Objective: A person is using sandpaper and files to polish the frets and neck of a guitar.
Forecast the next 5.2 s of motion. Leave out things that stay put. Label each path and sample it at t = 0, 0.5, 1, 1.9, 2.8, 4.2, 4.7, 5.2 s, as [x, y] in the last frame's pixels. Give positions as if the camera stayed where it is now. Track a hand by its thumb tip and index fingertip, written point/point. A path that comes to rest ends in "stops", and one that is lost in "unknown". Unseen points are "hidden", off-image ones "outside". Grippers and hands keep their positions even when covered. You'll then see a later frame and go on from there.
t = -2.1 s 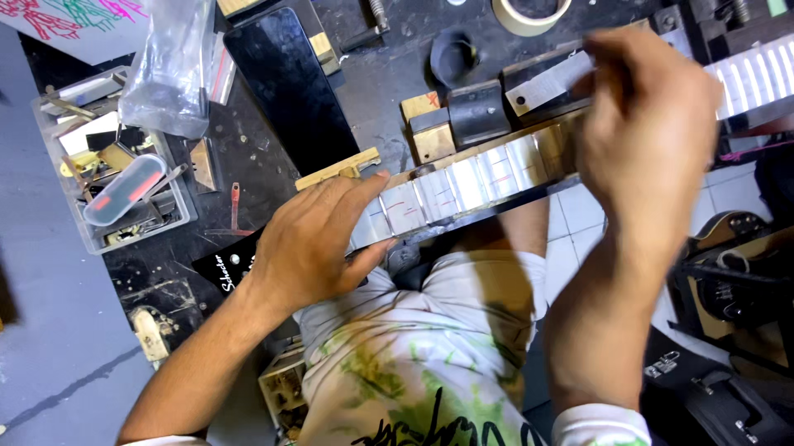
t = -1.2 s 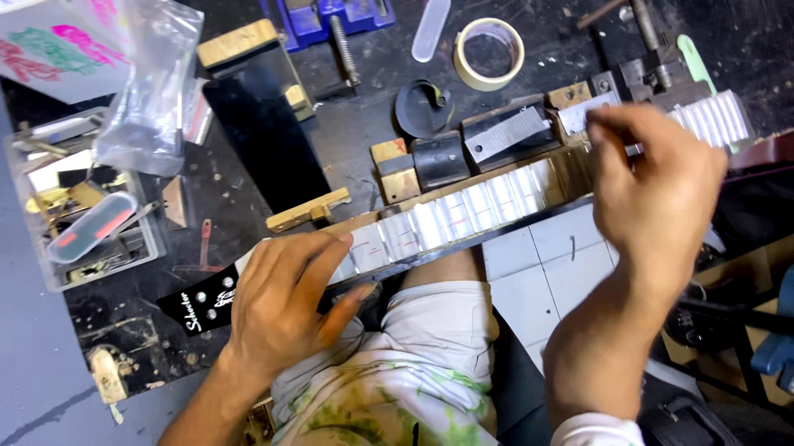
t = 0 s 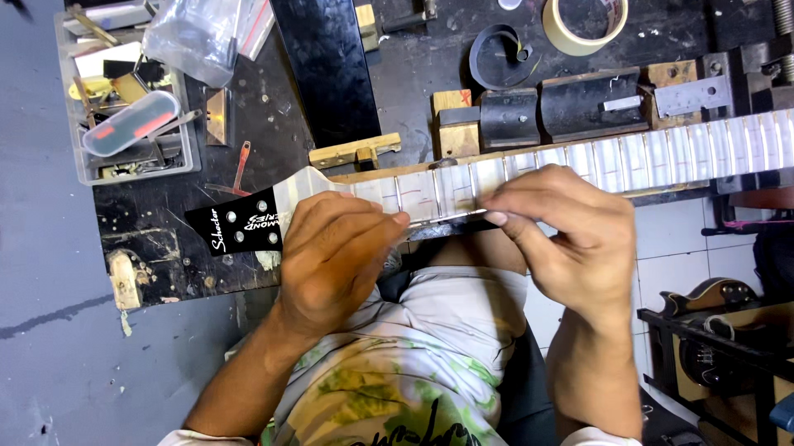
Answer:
long flat steel straightedge with a hole at one end: [447, 218] [446, 217] [450, 217] [447, 205] [449, 209] [480, 224] [552, 102] [538, 110]
left hand: [394, 226]/[401, 222] [393, 217]/[407, 220] [390, 226]/[405, 217] [385, 214]/[399, 203] [387, 216]/[396, 211] [415, 236]/[402, 206] [406, 212]/[398, 187] [449, 236]/[454, 209]
right hand: [490, 209]/[487, 205] [495, 205]/[486, 203] [502, 206]/[499, 207] [500, 189]/[495, 194] [506, 193]/[499, 198] [564, 218]/[537, 236] [603, 83]/[590, 71] [520, 61]/[526, 57]

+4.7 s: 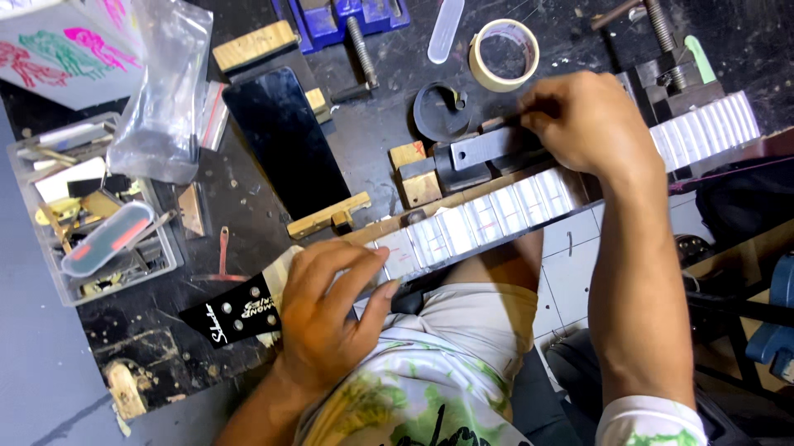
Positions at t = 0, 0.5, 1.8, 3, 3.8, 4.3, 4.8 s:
curled sandpaper strip, dark gray with yellow backing: [442, 111] [433, 118] [503, 382] [613, 386] [544, 273] [501, 285] [516, 286]
left hand: [391, 274]/[381, 256] [434, 291]/[433, 267] [461, 333]/[463, 314] [476, 418]/[489, 424] [489, 364]/[493, 360] [502, 376]/[504, 374] [495, 394]/[492, 369]
right hand: [532, 120]/[520, 110] [459, 104]/[464, 99] [488, 344]/[472, 333] [686, 320]/[705, 312] outside [509, 377]/[527, 380] [489, 392]/[504, 393]

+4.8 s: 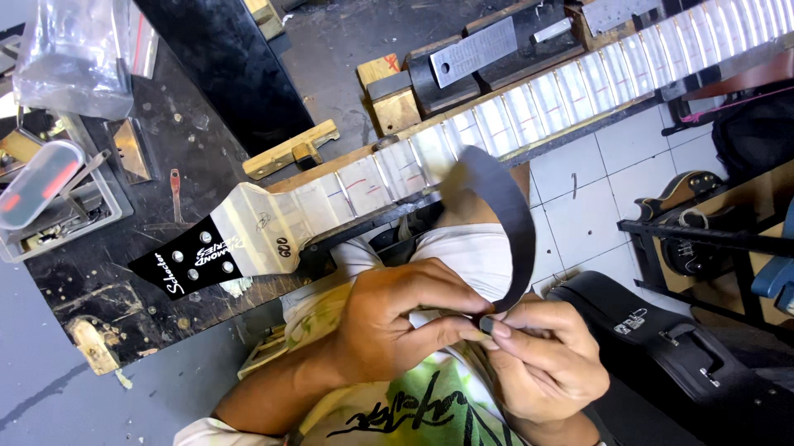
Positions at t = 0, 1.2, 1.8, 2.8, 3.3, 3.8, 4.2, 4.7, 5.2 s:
curled sandpaper strip, dark gray with yellow backing: [509, 204] [410, 379] [488, 156] [384, 178] [379, 193] [375, 191] [372, 197] [341, 154] [330, 123]
left hand: [483, 328]/[480, 302] [358, 326]/[340, 335] [329, 231]/[308, 185] [314, 216]/[294, 183] [322, 222]/[292, 192] [323, 225]/[294, 189] [326, 227]/[288, 200] [325, 227]/[306, 165] [321, 227]/[309, 169]
right hand: [480, 328]/[496, 328] [396, 334]/[403, 337] [388, 237]/[398, 222] [349, 212]/[355, 202] [351, 218]/[355, 206] [357, 220]/[358, 213] [353, 220]/[356, 215] [343, 196]/[350, 204] [338, 182]/[348, 198]

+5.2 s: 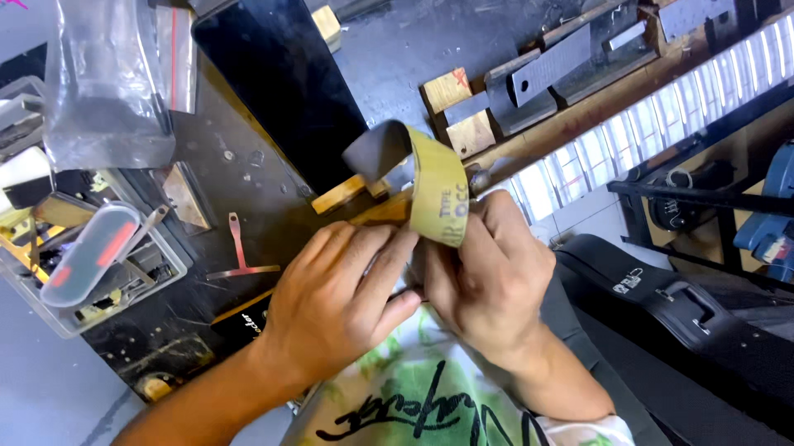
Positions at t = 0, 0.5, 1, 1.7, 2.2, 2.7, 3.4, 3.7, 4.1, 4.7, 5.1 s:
curled sandpaper strip, dark gray with yellow backing: [428, 173] [441, 187] [478, 251] [430, 165] [507, 249] [434, 196] [464, 228] [463, 250] [465, 253] [415, 193] [435, 238]
left hand: [427, 282]/[413, 226] [432, 282]/[409, 229] [440, 285]/[408, 243] [433, 285]/[416, 227] [439, 285]/[417, 236] [429, 282]/[416, 234] [432, 282]/[410, 239] [439, 283]/[397, 267] [437, 287]/[410, 246] [409, 274]/[408, 234] [431, 287]/[409, 238]
right hand: [445, 238]/[453, 251] [449, 238]/[460, 251] [466, 275]/[467, 262] [448, 228]/[459, 250] [459, 281]/[477, 279] [451, 244]/[458, 262] [460, 265]/[462, 267] [470, 282]/[475, 289] [471, 281]/[476, 292] [452, 242]/[444, 239] [461, 271]/[460, 275]

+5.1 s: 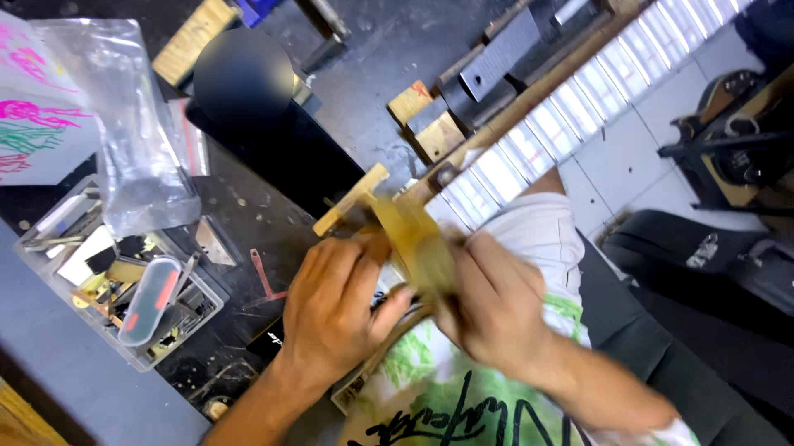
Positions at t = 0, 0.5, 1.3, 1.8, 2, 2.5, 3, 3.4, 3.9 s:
curled sandpaper strip, dark gray with yellow backing: [412, 238] [421, 247] [520, 257] [488, 240] [481, 217] [389, 182] [416, 213] [438, 238] [404, 206]
right hand: [442, 264]/[442, 268] [444, 272]/[445, 266] [509, 281]/[511, 280] [465, 264]/[472, 256] [450, 259]/[461, 253] [436, 239]/[423, 242] [440, 252]/[447, 266] [453, 259]/[458, 275] [431, 244]/[437, 253]

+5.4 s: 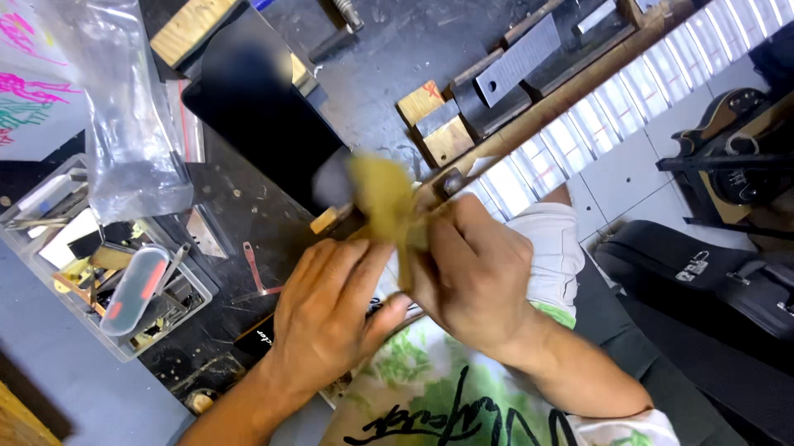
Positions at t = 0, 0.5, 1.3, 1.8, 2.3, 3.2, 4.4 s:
curled sandpaper strip, dark gray with yellow backing: [377, 192] [437, 266] [475, 238] [446, 221] [430, 215] [440, 242] [393, 197]
left hand: [410, 295]/[386, 247] [415, 294]/[394, 237] [415, 297]/[387, 249] [412, 290]/[389, 240] [412, 290]/[388, 239] [415, 293]/[379, 261] [395, 288]/[388, 244]
right hand: [417, 251]/[430, 251] [465, 294]/[477, 306] [465, 278]/[472, 274] [444, 268]/[459, 293] [442, 255]/[443, 263] [459, 273]/[468, 304] [436, 254]/[442, 272]

